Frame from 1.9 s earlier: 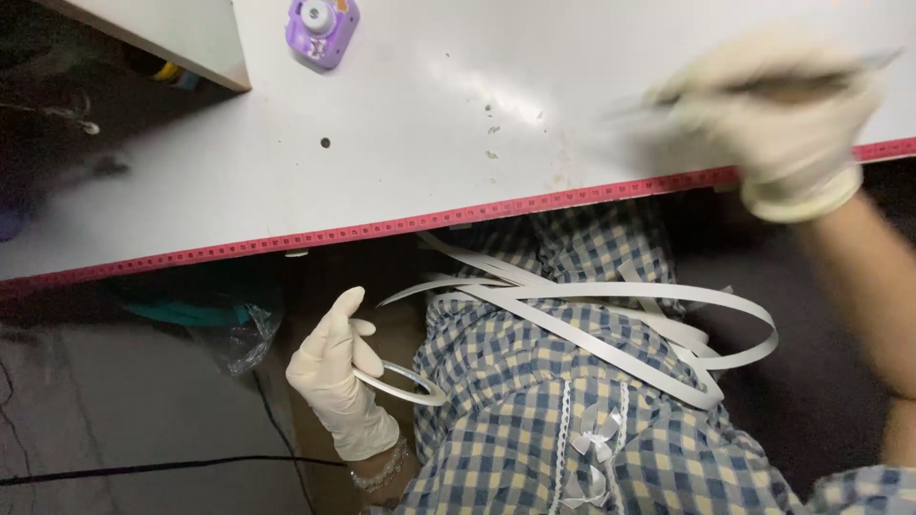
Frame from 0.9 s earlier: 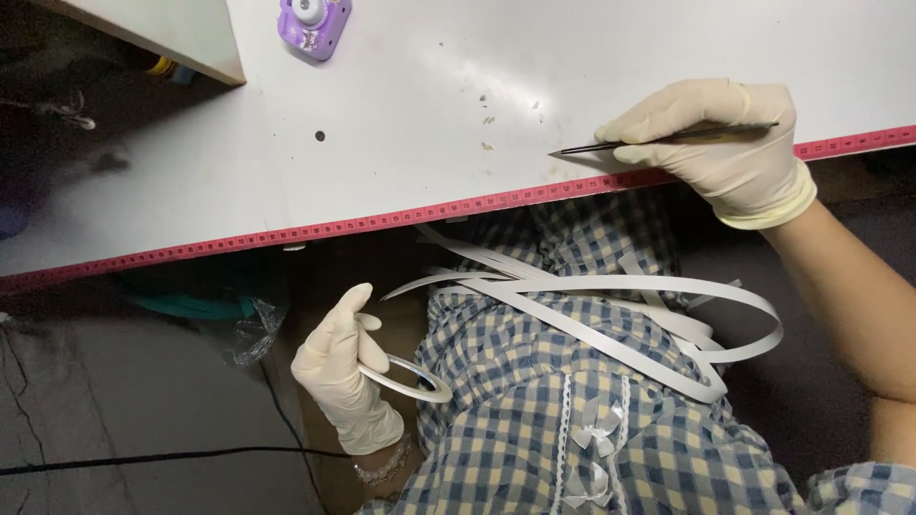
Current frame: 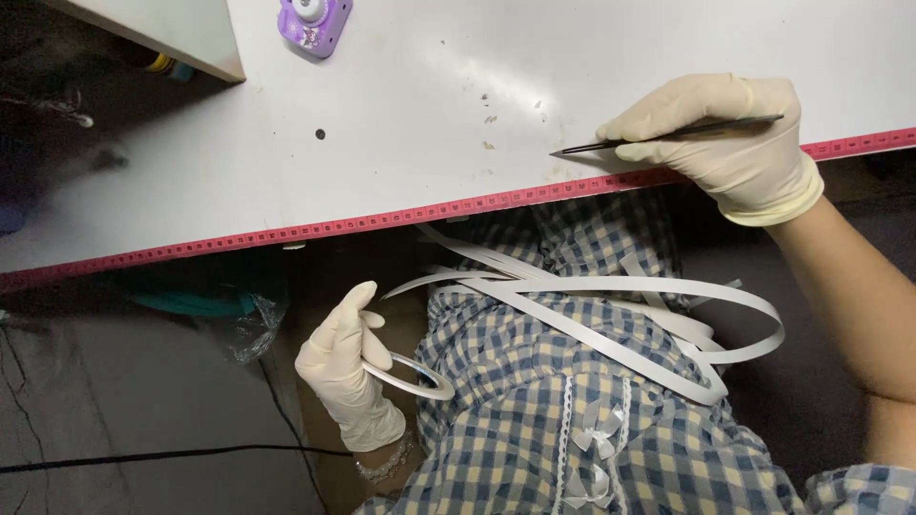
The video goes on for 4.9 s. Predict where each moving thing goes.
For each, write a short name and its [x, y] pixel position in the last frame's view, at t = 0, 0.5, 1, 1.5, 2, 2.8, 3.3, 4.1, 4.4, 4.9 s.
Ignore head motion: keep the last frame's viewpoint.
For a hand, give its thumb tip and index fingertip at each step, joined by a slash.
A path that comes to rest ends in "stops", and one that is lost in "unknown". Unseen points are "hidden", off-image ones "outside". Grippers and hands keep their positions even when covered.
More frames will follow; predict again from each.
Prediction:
black metal tweezers: [670, 134] [671, 124] [686, 103] [672, 126] [687, 95] [664, 118] [661, 91] [667, 265] [670, 350] [845, 358]
thin white tape roll: [408, 376] [407, 375] [407, 375] [406, 377] [404, 377] [407, 374] [407, 374] [512, 417] [526, 427] [482, 434]
left hand: [352, 306]/[365, 288] [351, 306]/[363, 289] [352, 306]/[364, 287] [349, 305]/[364, 287] [347, 307]/[360, 288] [351, 303]/[365, 286] [353, 302]/[366, 286] [527, 342]/[483, 273] [538, 350]/[521, 297] [473, 341]/[478, 337]
right hand: [619, 153]/[629, 130] [616, 148]/[628, 119] [620, 118]/[640, 102] [615, 139]/[630, 122] [618, 106]/[638, 89] [605, 125]/[618, 108] [603, 84]/[624, 79] [652, 320]/[656, 305] [628, 361]/[651, 340] [784, 355]/[754, 338]

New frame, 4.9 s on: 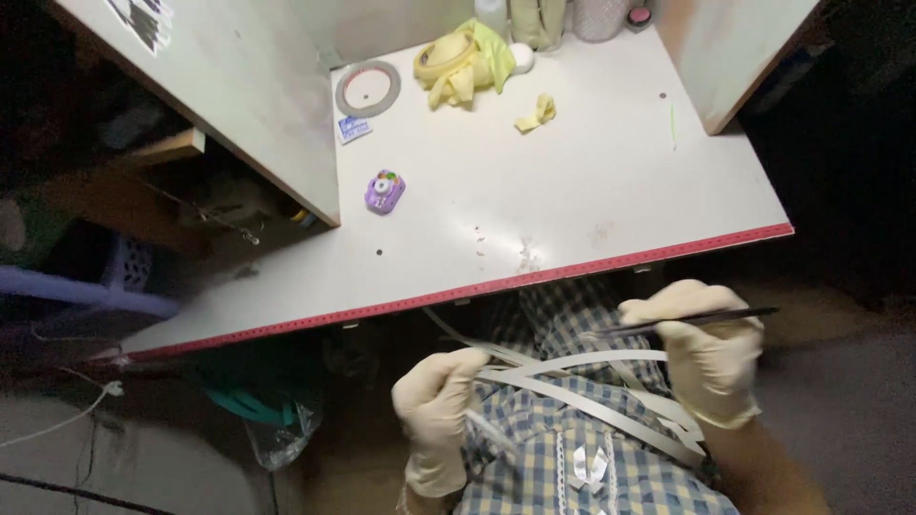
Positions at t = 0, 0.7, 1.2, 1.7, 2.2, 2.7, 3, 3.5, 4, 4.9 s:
black metal tweezers: [684, 320] [679, 336] [643, 356] [587, 449] [581, 383] [628, 453] [745, 364] [844, 331] [719, 329] [611, 371]
thin white tape roll: [487, 433] [463, 444] [490, 451] [490, 410] [495, 473] [483, 463] [464, 467] [461, 467] [507, 469] [544, 468]
left hand: [477, 359]/[482, 359] [471, 374]/[451, 347] [497, 420]/[447, 321] [528, 434]/[463, 315] [483, 502]/[530, 344] [452, 457]/[500, 318] [430, 478]/[480, 334] [428, 472]/[466, 339] [523, 393]/[509, 352] [579, 391]/[576, 377]
right hand: [652, 323]/[640, 321] [669, 330]/[656, 340] [610, 366]/[593, 359] [536, 455]/[516, 416] [534, 381]/[527, 326] [573, 401]/[590, 393] [714, 345]/[694, 349] [797, 312]/[788, 314] [721, 326]/[638, 290] [581, 390]/[540, 333]

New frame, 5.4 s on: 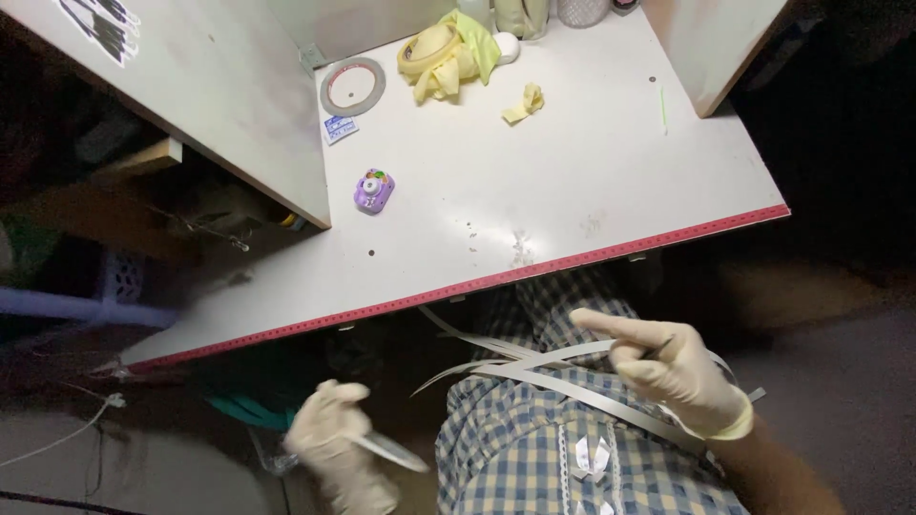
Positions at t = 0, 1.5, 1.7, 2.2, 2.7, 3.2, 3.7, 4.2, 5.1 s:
black metal tweezers: [655, 352] [589, 125] [584, 120] [598, 94] stops
thin white tape roll: [386, 451] [347, 469] [375, 458] [462, 438] [480, 454] [479, 378] [580, 354] [553, 316] [593, 355]
left hand: [343, 413]/[344, 381] [295, 415]/[293, 412] [328, 401]/[326, 395] [467, 354]/[445, 307] [476, 398]/[485, 315] [405, 325]/[418, 270] [547, 322]/[542, 310] [505, 319]/[514, 316] [574, 383]/[546, 334]
right hand: [632, 367]/[581, 314] [546, 146]/[561, 138] [551, 128]/[560, 125] [580, 106]/[578, 95] [563, 169]/[566, 105] [520, 430]/[511, 405] [621, 299]/[602, 308] [573, 394]/[571, 335] [625, 369]/[617, 355]

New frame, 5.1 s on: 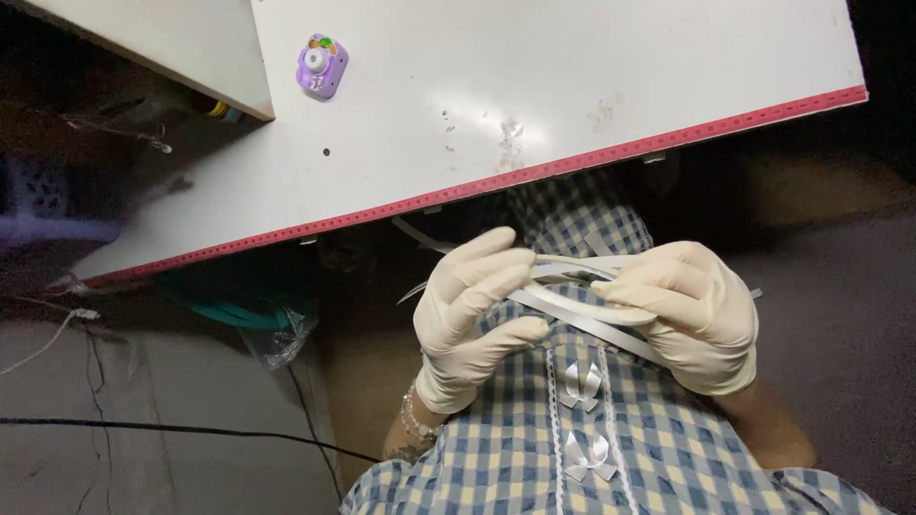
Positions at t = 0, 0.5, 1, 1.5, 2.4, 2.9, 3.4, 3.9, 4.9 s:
thin white tape roll: [575, 292] [554, 309] [481, 299] [479, 297] [556, 299] [556, 280] [552, 254] [538, 297] [555, 298]
left hand: [548, 325]/[518, 271] [524, 308]/[517, 302] [447, 296]/[441, 290] [445, 301]/[439, 293] [510, 311]/[507, 296] [501, 282]/[501, 278] [502, 273]/[485, 244] [514, 275]/[477, 228] [488, 308]/[471, 256]
right hand: [612, 307]/[605, 290] [606, 313]/[606, 264] [817, 118]/[892, 41] [806, 123]/[849, 64] [623, 303]/[623, 242] [590, 290]/[589, 262] [607, 259]/[589, 261] [580, 284]/[559, 298] [614, 278]/[615, 265]

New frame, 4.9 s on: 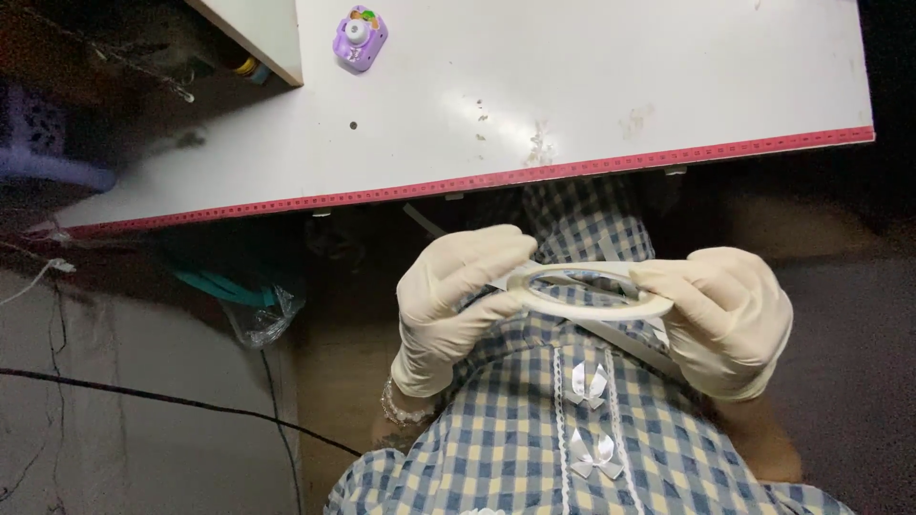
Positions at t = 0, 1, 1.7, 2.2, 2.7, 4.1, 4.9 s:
thin white tape roll: [590, 292] [593, 326] [573, 328] [559, 337] [526, 267] [550, 257] [548, 255]
left hand: [529, 293]/[518, 240] [581, 316]/[581, 287] [580, 323]/[580, 282] [533, 287]/[578, 302] [526, 303]/[523, 250] [551, 294]/[541, 242] [548, 293]/[539, 241]
right hand: [642, 280]/[645, 267] [593, 310]/[598, 295] [590, 327]/[588, 309] outside outside outside outside

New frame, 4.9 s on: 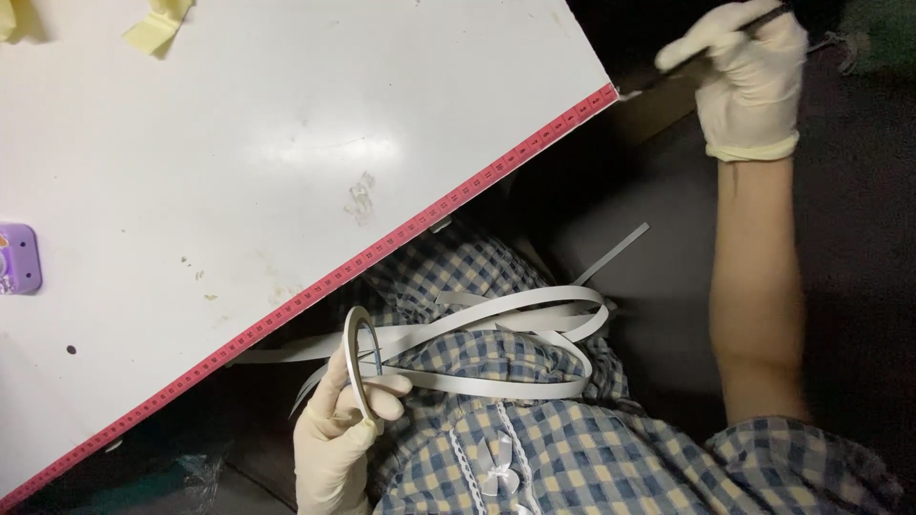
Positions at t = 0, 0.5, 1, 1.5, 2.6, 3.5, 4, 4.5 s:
black metal tweezers: [704, 53] [730, 75] [730, 104] [737, 91] [690, 45] outside outside outside
thin white tape roll: [364, 366] [361, 366] [360, 367] [361, 367] [356, 363] [346, 367] stops
left hand: [372, 425]/[356, 344] [369, 424]/[353, 345] [369, 424]/[351, 345] [370, 422]/[353, 344] [364, 421]/[349, 340] [355, 420]/[338, 343] [352, 422]/[334, 345] [347, 416]/[335, 340]
right hand: [724, 37]/[703, 46] [707, 74]/[694, 52] [701, 107]/[711, 92] [701, 79]/[693, 74] [642, 31]/[648, 14] outside unknown

